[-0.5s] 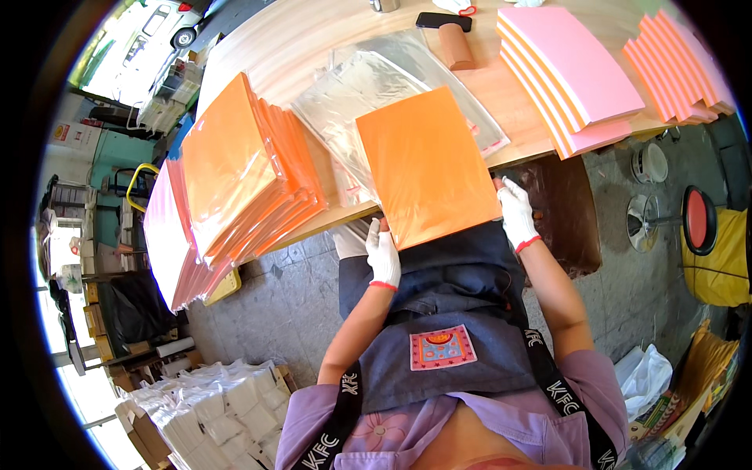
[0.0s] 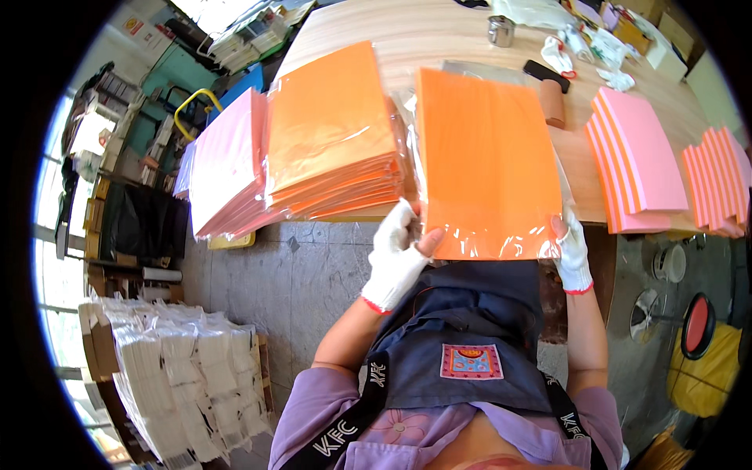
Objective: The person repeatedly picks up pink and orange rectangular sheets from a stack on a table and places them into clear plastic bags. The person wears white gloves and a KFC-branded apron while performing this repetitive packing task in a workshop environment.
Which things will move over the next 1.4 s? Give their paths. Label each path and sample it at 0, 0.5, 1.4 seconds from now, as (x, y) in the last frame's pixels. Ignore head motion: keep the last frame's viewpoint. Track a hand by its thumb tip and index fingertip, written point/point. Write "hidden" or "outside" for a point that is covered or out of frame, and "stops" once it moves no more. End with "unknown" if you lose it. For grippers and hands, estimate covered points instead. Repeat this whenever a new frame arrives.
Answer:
orange paper pack in clear plastic bag: (486, 162) (316, 103) (320, 108)
left hand: (441, 228)/(429, 212) (333, 151)/(324, 127) (412, 245)/(414, 229)
right hand: (555, 217)/(546, 194) (367, 113)/(393, 122) (644, 208)/(658, 196)

